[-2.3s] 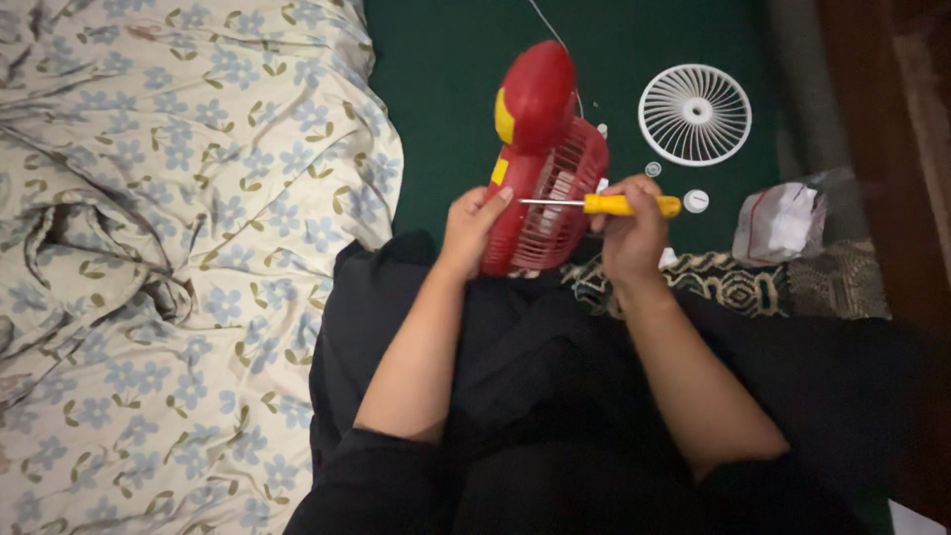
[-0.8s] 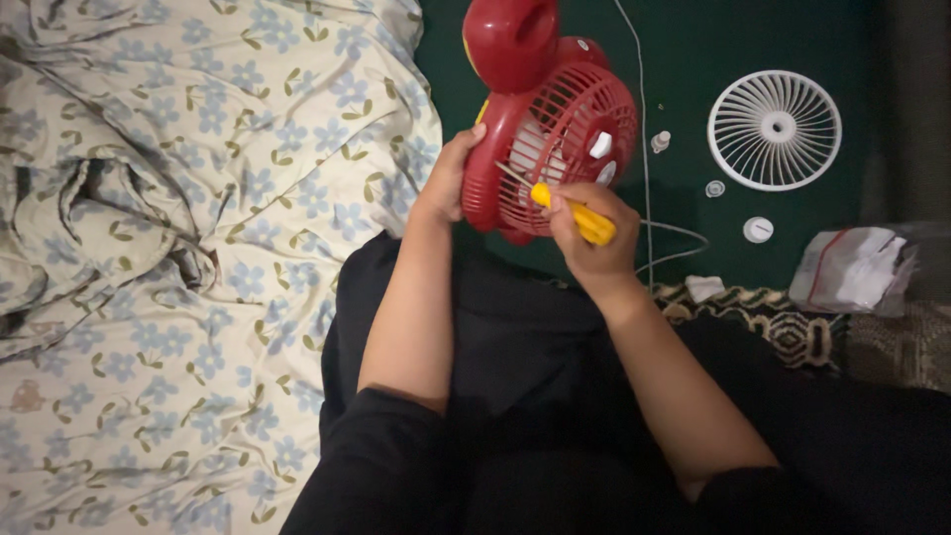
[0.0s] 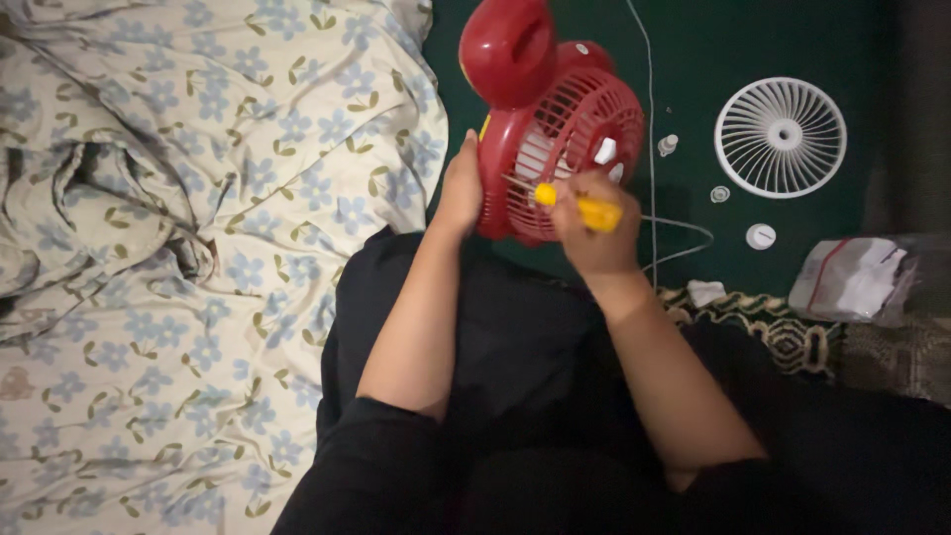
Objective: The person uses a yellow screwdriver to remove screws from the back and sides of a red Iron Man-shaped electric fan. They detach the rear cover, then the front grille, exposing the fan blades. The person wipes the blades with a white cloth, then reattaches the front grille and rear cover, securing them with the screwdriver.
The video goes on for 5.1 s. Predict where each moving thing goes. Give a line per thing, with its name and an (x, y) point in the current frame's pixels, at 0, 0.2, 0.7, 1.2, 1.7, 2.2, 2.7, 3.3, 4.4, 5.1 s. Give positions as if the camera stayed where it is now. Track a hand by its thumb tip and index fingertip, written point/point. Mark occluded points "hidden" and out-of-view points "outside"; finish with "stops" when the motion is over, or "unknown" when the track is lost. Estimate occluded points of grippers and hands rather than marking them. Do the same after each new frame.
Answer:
red Iron Man electric fan: (556, 141) (554, 141) (549, 136) (558, 141) (563, 140) (572, 143) (575, 142) (550, 130) (604, 153) (608, 152)
yellow screwdriver: (565, 201) (566, 203) (579, 192) (591, 222) (570, 246) (563, 252) (563, 266) (731, 245) hidden (759, 201)
small white cloth: (706, 293) (706, 293) (706, 293) (706, 293) (706, 293) (706, 293) (706, 293) (706, 293) (658, 155) (623, 168)
left hand: (467, 134)/(499, 153) (465, 135)/(500, 156) (462, 125)/(496, 142) (476, 129)/(500, 159) (485, 129)/(502, 159) (498, 131)/(513, 160) (502, 132)/(515, 160) (475, 110)/(491, 138) (564, 159)/(555, 110) (571, 157)/(567, 130)
right hand: (560, 190)/(561, 191) (570, 197)/(566, 195) (568, 220)/(592, 176) (572, 205)/(579, 204) (563, 208)/(575, 213) (574, 205)/(580, 225) (571, 214)/(567, 230) (703, 234)/(719, 239) (643, 166)/(656, 146) (617, 176)/(624, 166)

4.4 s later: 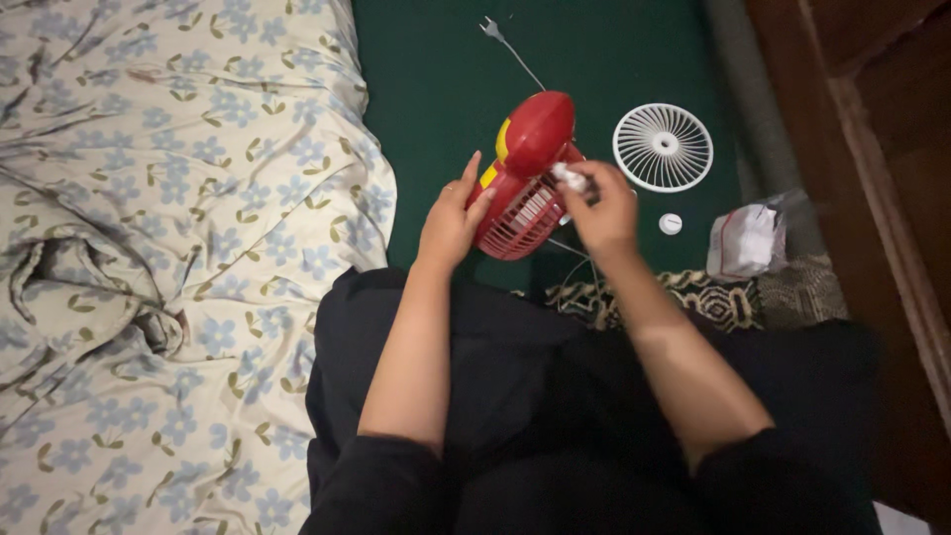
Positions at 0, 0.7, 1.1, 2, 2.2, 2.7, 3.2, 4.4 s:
small white cloth: (569, 177) (542, 192) (545, 192) (549, 192) (558, 185) (563, 191) (569, 197) (579, 189)
left hand: (491, 192)/(475, 151) (497, 189)/(489, 166) (502, 191)/(495, 162) (501, 190)/(495, 159) (508, 196)/(499, 162) (524, 216)/(501, 165) (518, 209)/(498, 162) (509, 206)/(492, 165)
right hand: (560, 188)/(567, 170) (539, 199)/(544, 190) (537, 188)/(540, 183) (553, 196)/(556, 187) (544, 187)/(553, 180) (548, 184)/(552, 180) (576, 195)/(574, 189) (584, 194)/(582, 188)

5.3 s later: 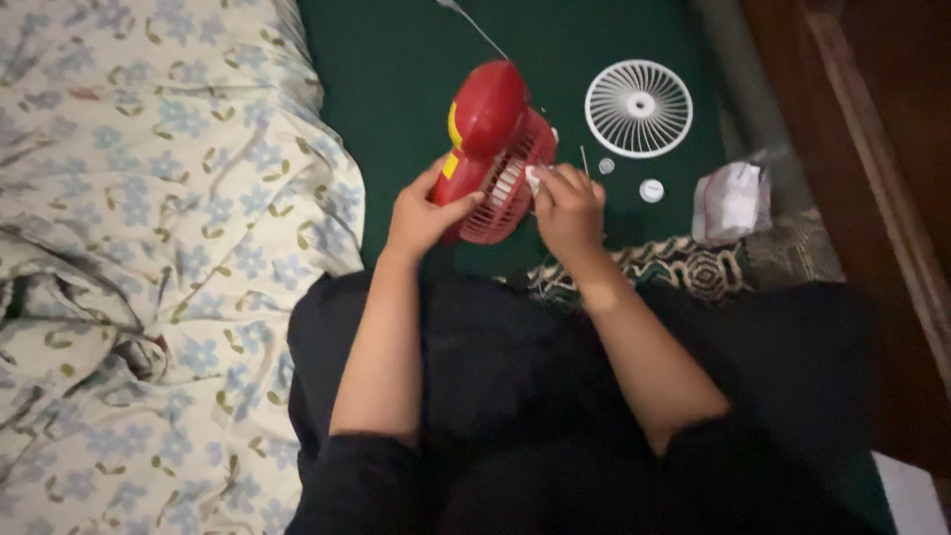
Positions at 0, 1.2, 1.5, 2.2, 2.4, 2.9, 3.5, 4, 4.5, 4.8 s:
red Iron Man electric fan: (492, 159) (499, 162) (506, 158) (432, 194) (426, 202) (430, 198) (460, 203) (523, 186) (547, 185) (549, 206)
small white cloth: (533, 178) (542, 186) (544, 171) (525, 172) (485, 182) (501, 191) (517, 213) (581, 189) (642, 165) (600, 162)
left hand: (478, 199)/(455, 152) (482, 203)/(460, 153) (513, 181)/(433, 107) (371, 145)/(323, 126) (358, 158)/(314, 146) (385, 161)/(318, 131) (443, 164)/(367, 126) (521, 223)/(521, 195) (473, 187)/(444, 161) (479, 219)/(454, 169)
right hand: (541, 186)/(535, 172) (548, 179)/(541, 167) (547, 182)/(546, 162) (536, 173)/(528, 162) (495, 185)/(488, 175) (509, 189)/(507, 177) (516, 213)/(513, 211) (523, 150)/(586, 97) (645, 106)/(642, 85) (662, 109)/(635, 104)

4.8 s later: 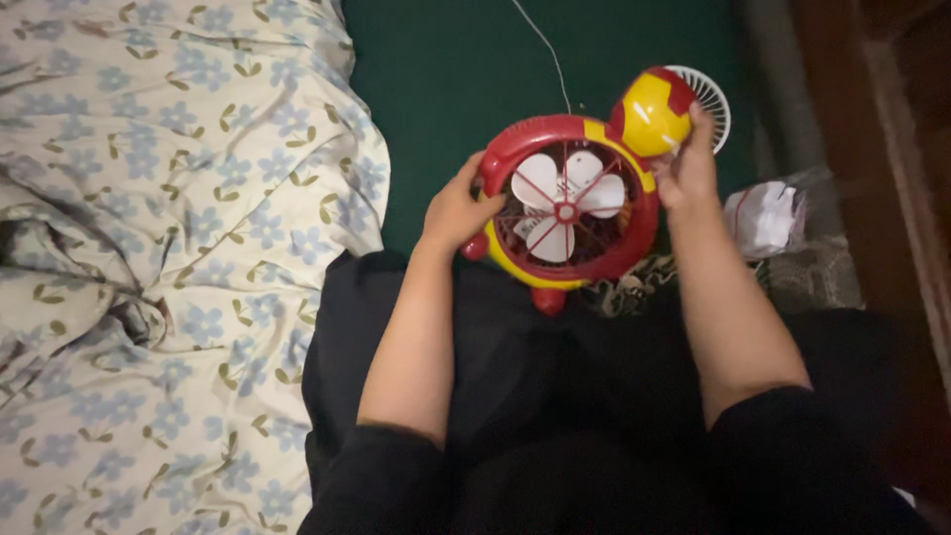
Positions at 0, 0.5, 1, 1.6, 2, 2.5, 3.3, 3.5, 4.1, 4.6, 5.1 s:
red Iron Man electric fan: (572, 196) (526, 159) (551, 168) (549, 169) (543, 170) (539, 168) (521, 161) (522, 162) (520, 167) stops
small white cloth: (630, 155) (564, 145) (538, 190) hidden hidden hidden (575, 185) (563, 184) (553, 184) (546, 183) (557, 187)
left hand: (502, 202)/(480, 150) (476, 188)/(435, 153) (515, 205)/(473, 172) (505, 198)/(465, 163) (494, 193)/(455, 160) (490, 192)/(453, 161) (467, 179)/(434, 160) (476, 180)/(454, 150) (481, 189)/(478, 186) (531, 217)/(500, 190) (525, 223)/(497, 196)
right hand: (694, 109)/(665, 102) (573, 155)/(588, 134) (523, 200)/(526, 194) (563, 191)/(562, 186) (544, 224)/(545, 215) (552, 230)/(556, 226) (587, 187)/(587, 181) (571, 187)/(573, 185) (560, 199)/(551, 200) (556, 199)/(552, 195) (569, 208)/(568, 212)

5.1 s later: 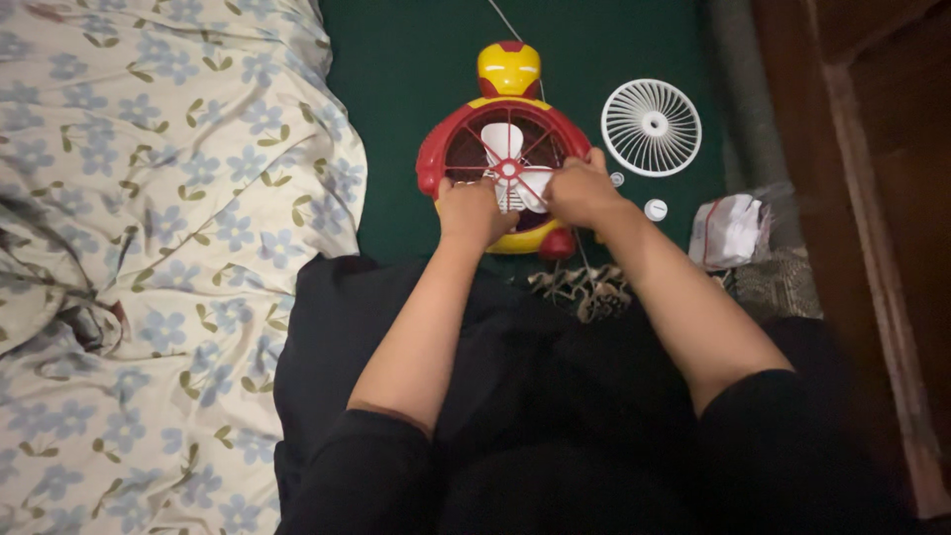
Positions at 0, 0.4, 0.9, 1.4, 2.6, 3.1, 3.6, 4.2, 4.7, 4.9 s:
red Iron Man electric fan: (508, 166) (507, 166) (507, 169) (509, 167) (508, 164) (509, 165) (509, 167) (503, 161) (527, 155) (528, 156)
small white cloth: (544, 184) (530, 180) (538, 180) (534, 177) (542, 177) (546, 178) (551, 180) (641, 170) (611, 180) (597, 185)
left hand: (513, 218)/(486, 192) (515, 215)/(489, 194) (515, 216)/(489, 191) (515, 217)/(490, 175) (516, 215)/(486, 190) (518, 213)/(485, 181) (520, 214)/(485, 180) (511, 197)/(494, 183) (506, 181)/(504, 189) (500, 171)/(513, 177)
right hand: (556, 205)/(554, 209) (544, 193)/(540, 195) (555, 179)/(550, 178) (551, 188)/(550, 187) (557, 187)/(559, 191) (538, 180)/(542, 186) (565, 182)/(568, 189) (645, 158)/(644, 148) (621, 140)/(573, 139) (615, 131)/(575, 141)

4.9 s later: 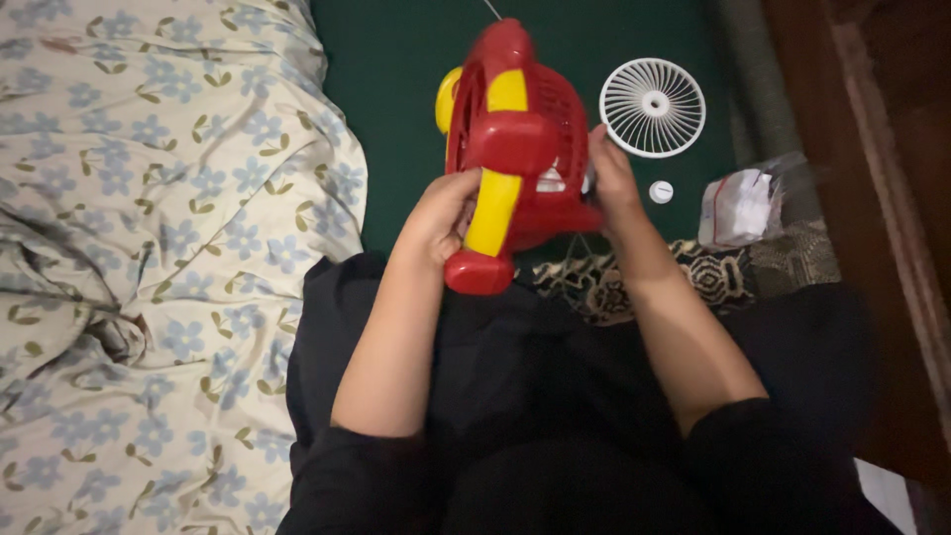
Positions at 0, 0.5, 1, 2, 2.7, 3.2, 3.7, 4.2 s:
red Iron Man electric fan: (514, 156) (511, 156) (466, 127) (439, 152) (494, 160) (540, 140) (519, 131) (524, 144)
small white cloth: (588, 181) (587, 175) (584, 166) (643, 160) (648, 143) (650, 135) hidden hidden
left hand: (485, 174)/(499, 179) (477, 169)/(495, 170) (464, 150)/(487, 132) (448, 163)/(464, 132) (458, 172)/(467, 137) (501, 204)/(501, 170) (521, 197)/(500, 187) (524, 206)/(506, 193)
right hand: (603, 125)/(564, 137) (581, 135)/(554, 132) (678, 131)/(558, 120) (671, 151)/(611, 133) (653, 139)/(582, 102) (688, 101)/(629, 94) (642, 135)/(632, 84) (600, 149)/(616, 126)

